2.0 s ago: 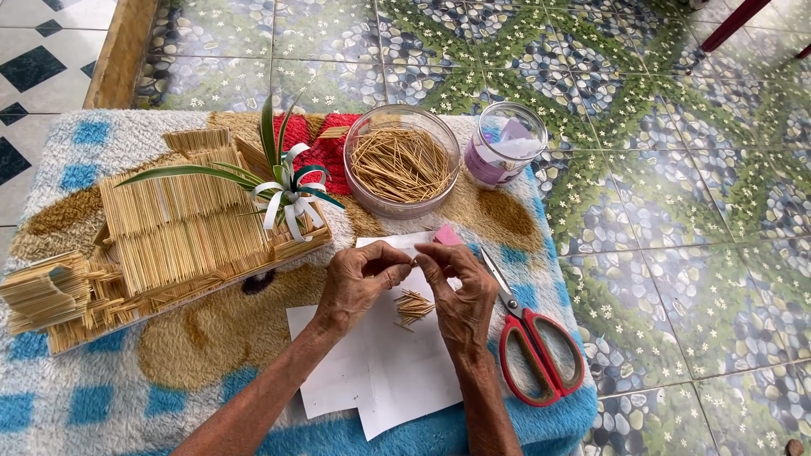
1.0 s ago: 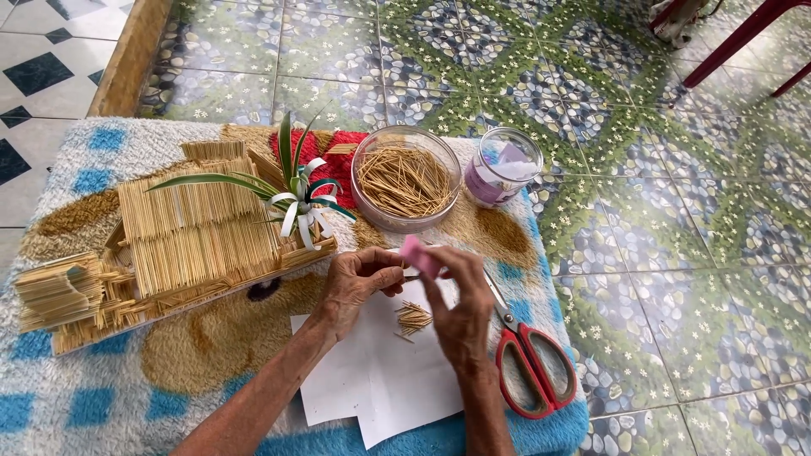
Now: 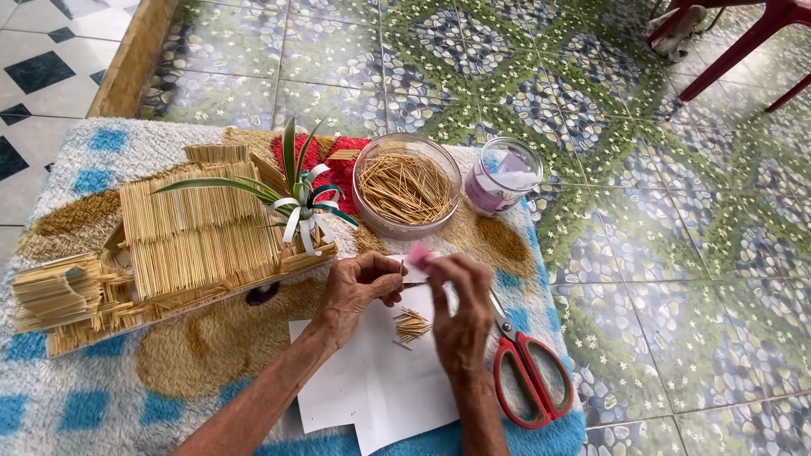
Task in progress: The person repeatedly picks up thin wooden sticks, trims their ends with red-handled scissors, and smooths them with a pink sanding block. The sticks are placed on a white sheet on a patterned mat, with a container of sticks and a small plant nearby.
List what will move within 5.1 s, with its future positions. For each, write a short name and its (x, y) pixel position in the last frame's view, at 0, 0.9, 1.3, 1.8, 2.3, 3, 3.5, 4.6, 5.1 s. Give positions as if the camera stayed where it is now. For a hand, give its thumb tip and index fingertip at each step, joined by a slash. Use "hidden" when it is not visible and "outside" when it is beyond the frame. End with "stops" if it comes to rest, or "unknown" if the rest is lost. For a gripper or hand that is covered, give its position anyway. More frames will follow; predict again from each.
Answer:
pink sanding block: (422, 260) (452, 257) (452, 257) (454, 263) (440, 257) (469, 260) (495, 265) (497, 271) hidden
folded white paper strip: (405, 267) (405, 267) (405, 267) (405, 267) (405, 267) (405, 267) (405, 267) (419, 268) (422, 270)
thin wooden stick: (403, 267) (406, 270) (414, 280) (410, 271) (405, 268) (404, 276) (413, 315) hidden hidden
left hand: (404, 279)/(403, 272) (406, 278)/(403, 273) (412, 279)/(409, 276) (408, 280)/(403, 276) (400, 275)/(400, 281) (403, 279)/(400, 281) (412, 311)/(405, 316) (394, 285)/(395, 273) (395, 286)/(400, 275)
right hand: (432, 278)/(429, 263) (407, 286)/(412, 281) (422, 278)/(423, 277) (453, 275)/(460, 258) (441, 274)/(447, 254) (471, 271)/(470, 257) (491, 275)/(497, 267) (489, 279)/(489, 281) (478, 273)/(480, 272)

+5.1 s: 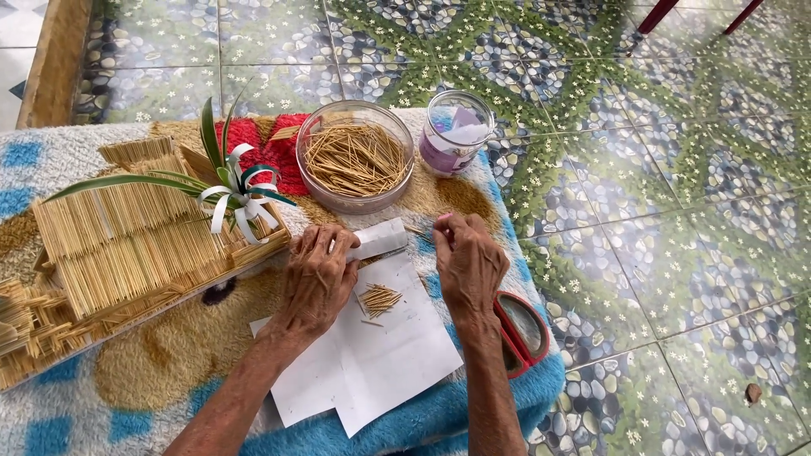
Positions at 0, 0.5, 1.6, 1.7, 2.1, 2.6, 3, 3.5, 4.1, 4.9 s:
thin wooden stick: (419, 232) (404, 223) (361, 239) (362, 241) (360, 243) (366, 250) (366, 253) (363, 247) (367, 246) (349, 237)
left hand: (353, 261)/(354, 249) (353, 263)/(354, 248) (353, 236)/(347, 234) (357, 239)/(353, 239) (355, 239)/(354, 237) (351, 239)/(351, 238) (359, 245)/(357, 246) (355, 241)/(354, 248) (360, 244)/(358, 244) (354, 240)/(352, 238)
right hand: (436, 235)/(436, 234) (413, 230)/(416, 230) (367, 245)/(374, 244) (366, 247)/(372, 245) (361, 250)/(368, 250) (374, 234)/(373, 248) (358, 252)/(366, 255) (366, 243)/(370, 253) (375, 241)/(376, 235) (347, 249)/(349, 244)

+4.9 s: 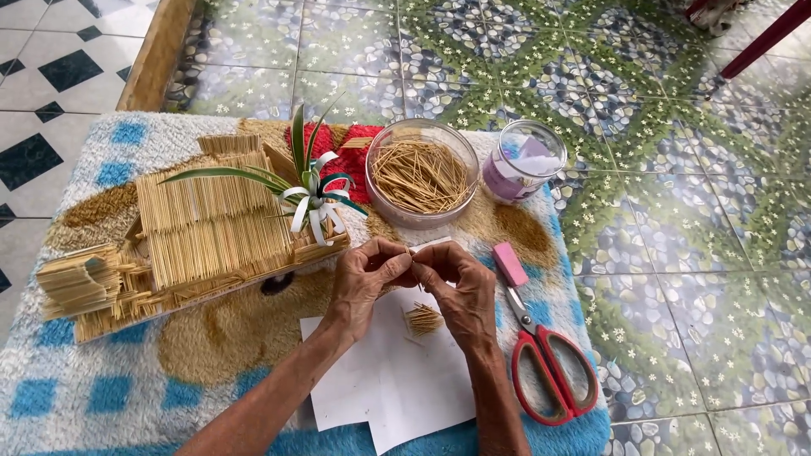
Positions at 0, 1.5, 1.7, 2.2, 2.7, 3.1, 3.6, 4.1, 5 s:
thin wooden stick: (412, 253) (421, 271) (424, 267) (425, 260) (428, 258) (429, 259) (428, 256) (423, 257) (427, 269)
left hand: (414, 256)/(411, 254) (419, 268)/(417, 267) (419, 268)/(418, 267) (420, 266)/(420, 266) (418, 268)/(420, 262) (423, 265)/(421, 265) (425, 270)/(423, 270) (420, 269)/(418, 270) (431, 280)/(427, 279)
right hand: (408, 265)/(410, 260) (427, 265)/(428, 265) (432, 263)/(436, 263) (528, 320)/(536, 317) (557, 337)/(556, 337) (485, 267)/(490, 268) (450, 270)/(453, 263) (423, 268)/(430, 269) (424, 264)/(429, 266)

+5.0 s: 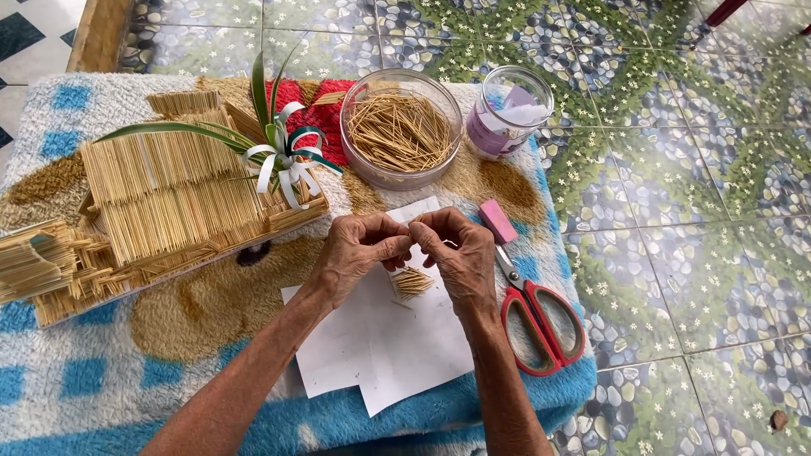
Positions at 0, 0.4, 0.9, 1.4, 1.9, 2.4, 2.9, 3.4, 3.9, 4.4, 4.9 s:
red-handled scissors: (527, 304) (527, 304) (527, 304) (527, 304) (527, 304) (527, 304) (527, 304) (527, 304) (527, 304) (528, 299) (504, 293)
right hand: (408, 222)/(413, 225) (388, 272)/(427, 195) (391, 261)/(423, 199) (433, 229)/(427, 194) (429, 235)/(414, 206) (427, 238)/(405, 214) (412, 233)/(410, 226) (414, 229)/(417, 234) (492, 259)/(500, 247) (531, 333)/(547, 311) (505, 331)/(521, 295)

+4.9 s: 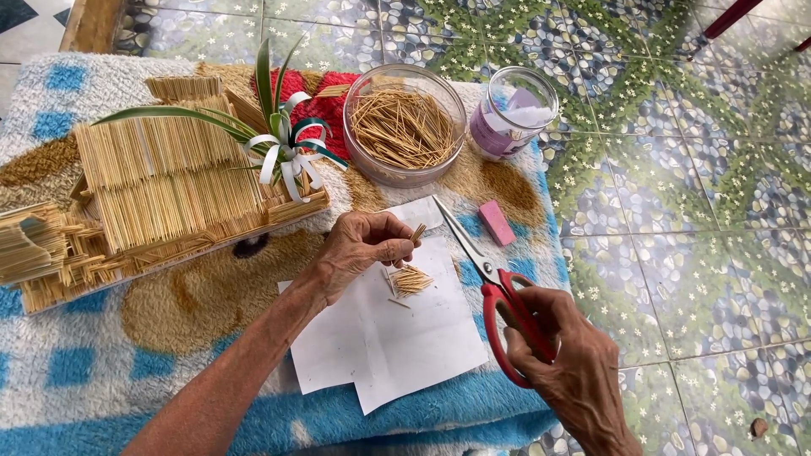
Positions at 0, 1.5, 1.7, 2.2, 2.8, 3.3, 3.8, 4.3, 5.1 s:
pink sanding block: (497, 223) (497, 223) (497, 223) (497, 223) (497, 223) (496, 220) (439, 218) (423, 212) (458, 225)
red-handled scissors: (504, 294) (513, 301) (511, 303) (537, 315) stops
thin wooden stick: (418, 233) (414, 235) (414, 235) (424, 250) (427, 258) (419, 230) (413, 219) (409, 227) (402, 211)
thin wooden stick: (421, 233) (416, 235) (416, 235) (427, 250) (428, 258) (422, 230) (417, 219) (410, 227) (404, 211)
left hand: (412, 248)/(415, 241) (412, 246)/(417, 232) (412, 246)/(417, 230) (425, 257)/(425, 215) (427, 261)/(428, 254) (417, 244)/(415, 239) (411, 236)/(410, 233) (412, 241)/(407, 236) (404, 225)/(399, 219)
right hand: (504, 332)/(521, 297) (515, 334)/(538, 305) (516, 339)/(531, 308) (440, 261)/(446, 247) (435, 249)/(439, 253) (487, 232)/(506, 216) (452, 235)/(440, 214) (435, 231)/(427, 206) (457, 241)/(459, 221)

